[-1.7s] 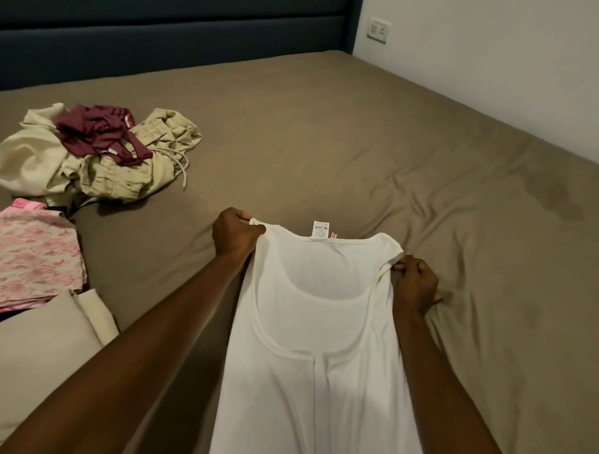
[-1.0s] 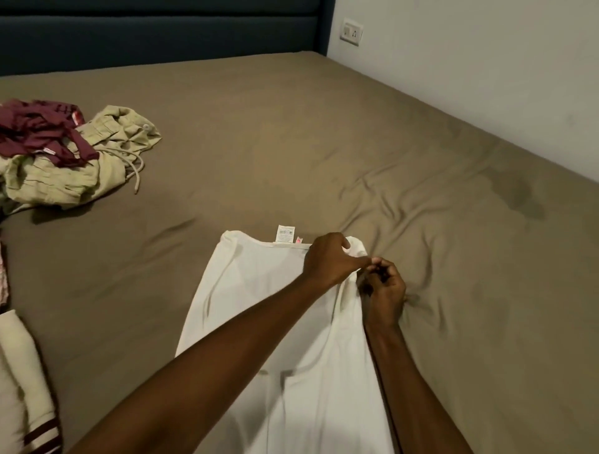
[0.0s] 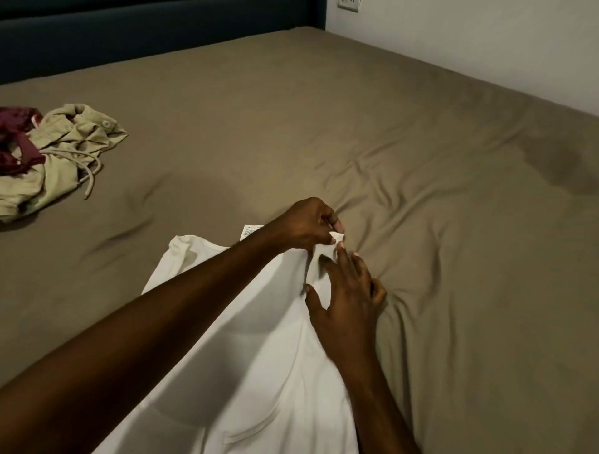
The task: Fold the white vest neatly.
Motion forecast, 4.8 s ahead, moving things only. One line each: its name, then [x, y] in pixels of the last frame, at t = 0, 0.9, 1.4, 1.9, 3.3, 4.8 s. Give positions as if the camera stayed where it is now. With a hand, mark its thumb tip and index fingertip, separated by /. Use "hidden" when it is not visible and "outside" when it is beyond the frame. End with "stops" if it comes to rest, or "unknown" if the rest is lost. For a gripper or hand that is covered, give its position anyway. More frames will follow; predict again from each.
white vest with mountain print: [248, 384] [242, 421] outside outside outside outside
left hand: [332, 243]/[337, 234] [146, 359]/[175, 320] outside outside outside outside
right hand: [310, 286]/[324, 261] [308, 280]/[319, 258] outside outside outside outside

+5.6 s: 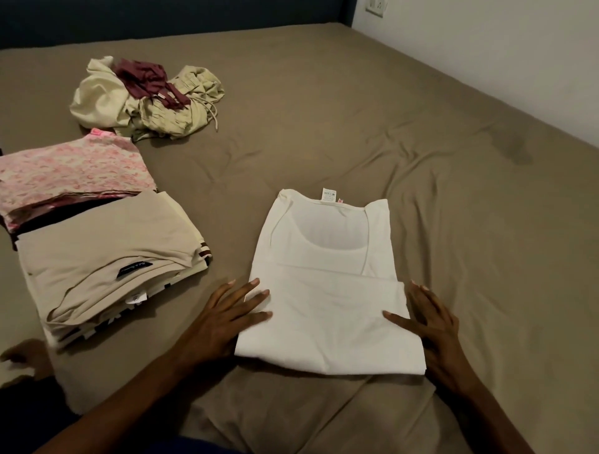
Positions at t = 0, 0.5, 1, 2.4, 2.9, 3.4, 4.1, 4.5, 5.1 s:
white vest with mountain print: [328, 286] [328, 228] [330, 241] [328, 308] [330, 287] [316, 298] [318, 296] [304, 265] [122, 248]
left hand: [253, 329]/[269, 310] [289, 203]/[283, 212] [265, 222]/[263, 236] [256, 288]/[240, 290] [261, 231]/[249, 236] [263, 249]/[240, 250] [273, 232]/[257, 243] [227, 203]/[219, 227] [2, 270]/[27, 282]
right hand: [400, 331]/[388, 311] [379, 225]/[379, 235] [392, 251]/[391, 257] [393, 284]/[406, 279] [398, 286]/[403, 282] [365, 295]/[378, 298] [368, 321]/[364, 306] [369, 261]/[352, 254] [163, 186]/[177, 205]

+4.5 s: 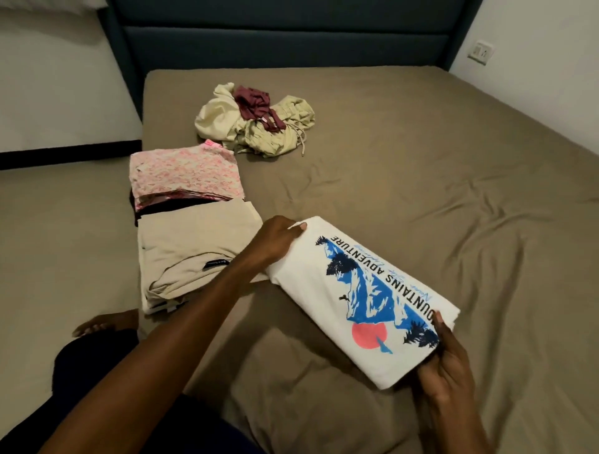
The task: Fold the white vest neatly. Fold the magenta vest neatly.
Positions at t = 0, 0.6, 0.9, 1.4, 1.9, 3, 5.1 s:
white vest with mountain print: [360, 300] [179, 220] [177, 218] [164, 215] [173, 221] [196, 250] [196, 250]
magenta vest: [256, 106] [256, 106] [256, 106] [256, 106] [256, 106] [250, 100] [343, 300]
left hand: [303, 225]/[291, 245] [126, 240]/[138, 253] [120, 234]/[127, 261] [150, 221]/[133, 205] [171, 231]/[149, 213] [243, 139]/[242, 127] [275, 292]/[261, 315]
right hand: [430, 315]/[413, 302] [251, 197]/[258, 216] [259, 206]/[259, 214] [228, 210]/[242, 194] [216, 222]/[237, 197] [265, 119]/[255, 112] [389, 336]/[400, 315]

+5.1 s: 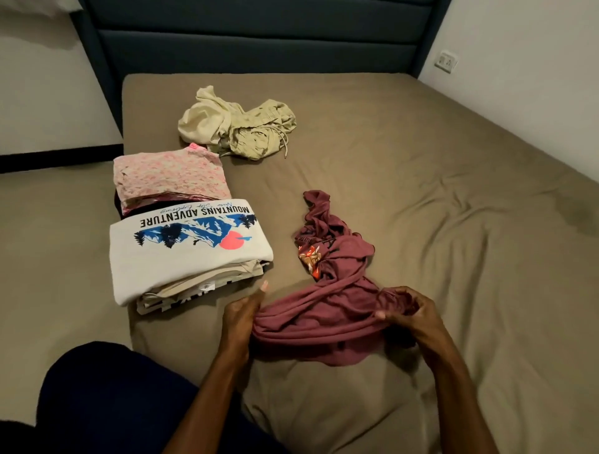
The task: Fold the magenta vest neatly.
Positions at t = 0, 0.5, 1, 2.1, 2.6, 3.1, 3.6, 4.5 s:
magenta vest: [332, 290] [346, 281] [349, 164] [376, 248] [382, 261] [382, 251] [368, 250] [375, 249]
left hand: [269, 286]/[257, 309] [256, 286]/[259, 293] [264, 119]/[270, 109] [283, 299]/[274, 290] [275, 299]/[268, 295] [269, 279]/[266, 288] [266, 288]/[271, 271] [262, 286]/[268, 271]

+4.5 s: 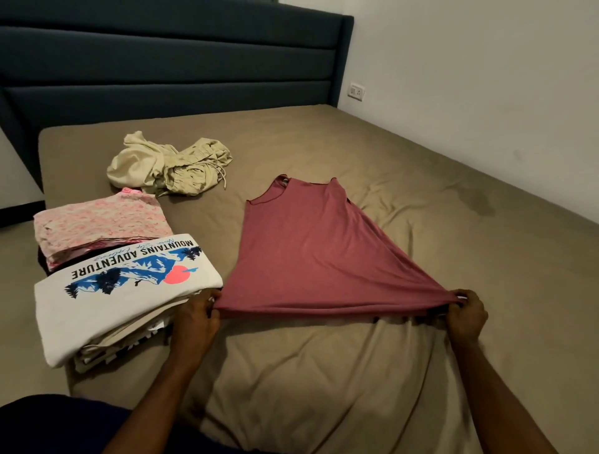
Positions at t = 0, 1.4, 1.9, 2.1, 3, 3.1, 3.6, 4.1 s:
magenta vest: [314, 255] [340, 76] [335, 215] [335, 262] [338, 304] [340, 304] [346, 302] [346, 276]
left hand: [215, 314]/[219, 297] [223, 17]/[227, 11] [224, 237]/[232, 235] [222, 318]/[226, 318] [212, 396]/[215, 388] [212, 402]/[215, 395] [304, 309]/[286, 317] [374, 231]/[374, 229]
right hand: [452, 309]/[450, 297] [458, 64]/[467, 50] [468, 230]/[474, 214] [469, 302]/[469, 284] [474, 372]/[479, 356] [476, 368]/[483, 360] [430, 278]/[427, 274] [391, 246]/[392, 244]

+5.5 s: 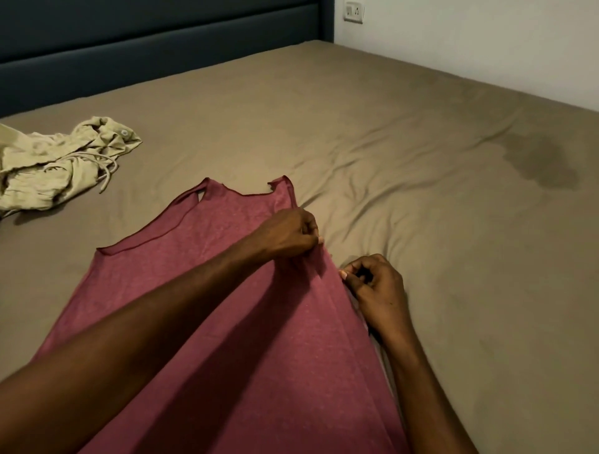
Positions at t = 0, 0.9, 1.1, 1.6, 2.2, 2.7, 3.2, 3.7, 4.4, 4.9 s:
magenta vest: [234, 346] [249, 338] [251, 344] [236, 357] [243, 351] [244, 360] [234, 348] [184, 422] [177, 436] [173, 437]
left hand: [321, 239]/[315, 241] [377, 247]/[360, 238] [368, 246]/[366, 239] [349, 257]/[368, 246] [365, 236]/[372, 236] [372, 234]/[370, 232] [371, 299]/[366, 269] outside outside [321, 444]/[331, 448]
right hand: [344, 273]/[344, 274] [360, 283]/[371, 290] [365, 277]/[371, 285] [371, 295]/[373, 291] [378, 315]/[389, 324] [392, 334]/[398, 335] [383, 328]/[389, 327] [371, 287]/[387, 316] [371, 295]/[385, 312] [384, 279]/[388, 259]

